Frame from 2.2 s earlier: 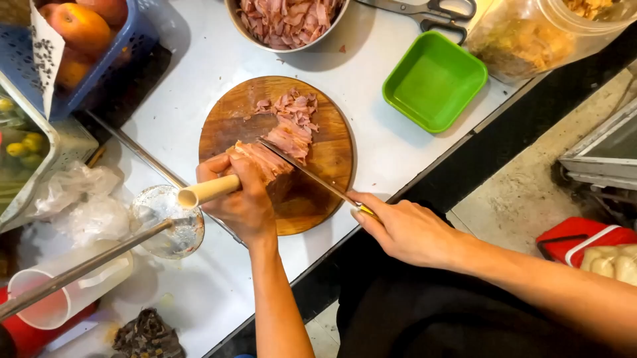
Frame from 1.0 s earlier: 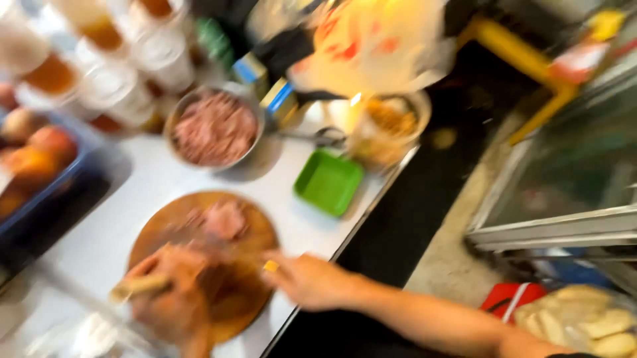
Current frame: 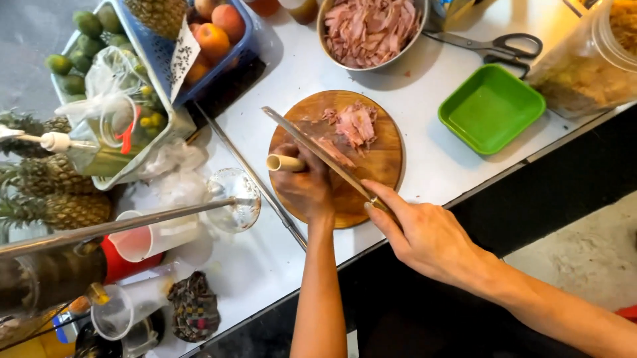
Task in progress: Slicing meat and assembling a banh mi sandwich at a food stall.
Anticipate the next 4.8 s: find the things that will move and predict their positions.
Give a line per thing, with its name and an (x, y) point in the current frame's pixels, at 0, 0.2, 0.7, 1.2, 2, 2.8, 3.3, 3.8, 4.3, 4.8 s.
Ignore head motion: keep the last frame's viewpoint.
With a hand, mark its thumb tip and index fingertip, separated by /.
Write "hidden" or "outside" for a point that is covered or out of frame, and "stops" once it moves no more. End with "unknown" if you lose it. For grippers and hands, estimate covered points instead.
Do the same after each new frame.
cleaver with wooden handle: (328, 162) (326, 161) (336, 167) (350, 173) (340, 161) (339, 153) (334, 150) (364, 175) (346, 159) (335, 158)
right hand: (377, 213)/(371, 178) (374, 216)/(367, 180) (375, 209)/(369, 181) (387, 216)/(381, 190) (383, 210)/(377, 188) (376, 197)/(373, 181) (375, 195)/(372, 178) (388, 204)/(385, 186) (378, 197)/(377, 180) (379, 208)/(374, 182)

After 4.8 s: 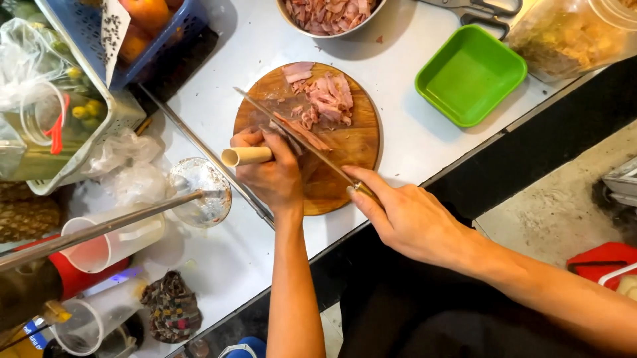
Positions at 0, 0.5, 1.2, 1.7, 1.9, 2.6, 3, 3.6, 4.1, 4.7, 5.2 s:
cleaver with wooden handle: (304, 142) (308, 160) (299, 148) (314, 152) (277, 122) (281, 123) (304, 135) (329, 155) (298, 128) (325, 155) (330, 156)
right hand: (356, 196)/(349, 166) (362, 220)/(352, 178) (347, 200)/(340, 169) (351, 198)/(344, 168) (329, 178)/(324, 152) (330, 173)/(327, 150) (350, 184)/(345, 161) (364, 195)/(360, 172) (341, 170)/(340, 152) (366, 200)/(357, 172) (368, 195)/(361, 174)

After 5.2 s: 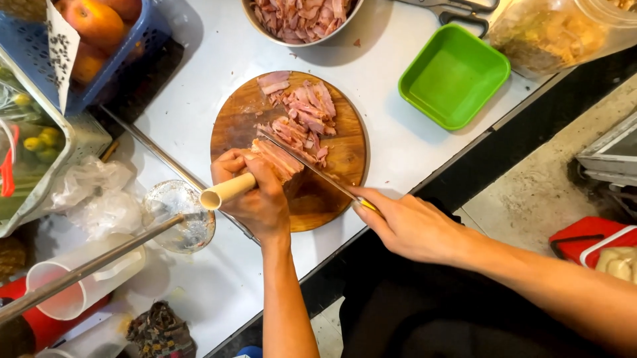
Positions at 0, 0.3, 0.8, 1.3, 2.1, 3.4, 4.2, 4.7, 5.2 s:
cleaver with wooden handle: (316, 170) (321, 173) (296, 154) (321, 142) (332, 184) (345, 139) (390, 146) (340, 155) (344, 158)
meat block on bamboo stick: (271, 164) (274, 168) (274, 171) (267, 182) (262, 172) (239, 211) stops
small pile of meat slices: (305, 117) (305, 117) (305, 117) (305, 117) (305, 117) (296, 149) (289, 143) (307, 146) (316, 154)
left hand: (249, 156)/(246, 165) (251, 157)/(246, 165) (251, 158)/(247, 168) (296, 182)/(229, 164) (295, 189)/(246, 173) (344, 200)/(304, 179) (341, 150)/(305, 119) (276, 131)/(256, 113) (282, 149)/(261, 132)
right hand: (359, 210)/(349, 186) (352, 207)/(345, 182) (343, 199)/(336, 172) (360, 189)/(353, 166) (376, 228)/(370, 202) (387, 183)/(374, 149) (430, 186)/(420, 117) (386, 189)/(376, 161) (389, 185)/(377, 156)

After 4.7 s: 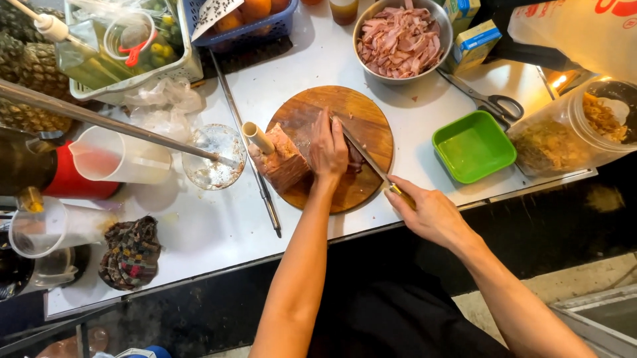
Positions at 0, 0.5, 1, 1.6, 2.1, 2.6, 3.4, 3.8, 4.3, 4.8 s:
cleaver with wooden handle: (370, 161) (372, 165) (375, 182) (428, 96) (478, 112) (369, 172) hidden hidden hidden hidden
small pile of meat slices: (344, 151) (349, 159) (349, 155) (409, 38) (420, 38) hidden hidden hidden hidden hidden
round metal bowl: (402, 40) (402, 40) (402, 40) (402, 40) (402, 40) (402, 40) (482, 142) outside outside outside
large heap of sliced meat: (399, 42) (399, 42) (399, 42) (399, 42) (399, 42) (399, 42) (476, 143) outside outside outside
left hand: (333, 122)/(321, 108) (332, 135)/(320, 120) (361, 136)/(328, 123) (415, 19)/(410, 1) (419, 12)/outside (357, 87)/(343, 70) (435, 177)/(435, 160) outside outside outside
right hand: (395, 196)/(395, 177) (398, 194)/(397, 173) (394, 201)/(383, 190) (433, 113)/(420, 106) (492, 143)/(477, 127) (389, 121)/(395, 104) (481, 189)/(471, 176) outside outside outside

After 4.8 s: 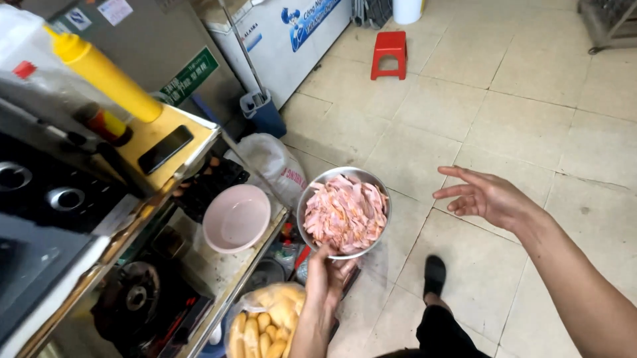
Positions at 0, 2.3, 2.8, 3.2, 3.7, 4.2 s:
round metal bowl: (344, 213) hidden hidden hidden outside outside
large heap of sliced meat: (344, 213) hidden hidden hidden outside outside
black frying pan: hidden (62, 95) outside outside outside outside
right hand: (458, 170)/(438, 173) (114, 98)/(123, 103) outside outside outside outside

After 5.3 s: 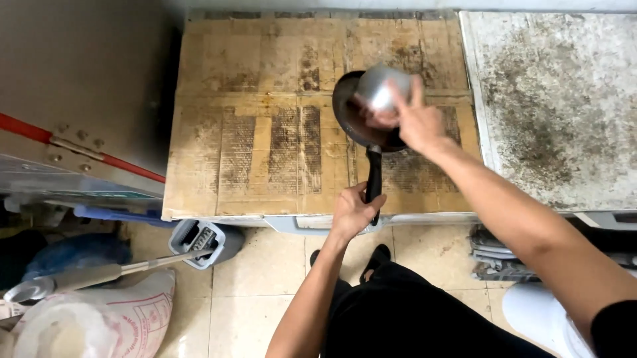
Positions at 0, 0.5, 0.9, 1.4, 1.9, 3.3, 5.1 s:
round metal bowl: (384, 92) (394, 75) (396, 76) (402, 87) (392, 71) (436, 60) outside
large heap of sliced meat: (378, 115) (372, 122) (372, 122) (374, 124) (374, 120) (382, 118) (308, 242)
black frying pan: (372, 112) (374, 121) (374, 121) (374, 121) (374, 121) (374, 121) (316, 202)
left hand: (383, 198)/(375, 198) (363, 211)/(356, 206) (355, 170)/(348, 161) (375, 136)/(367, 111) (363, 145)/(355, 132) (379, 130)/(373, 129) outside
right hand: (408, 119)/(392, 81) (433, 97)/(410, 62) (437, 104)/(424, 61) (439, 115)/(432, 72) (425, 106)/(417, 64) (463, 95)/(481, 41) (372, 320)/(383, 316)

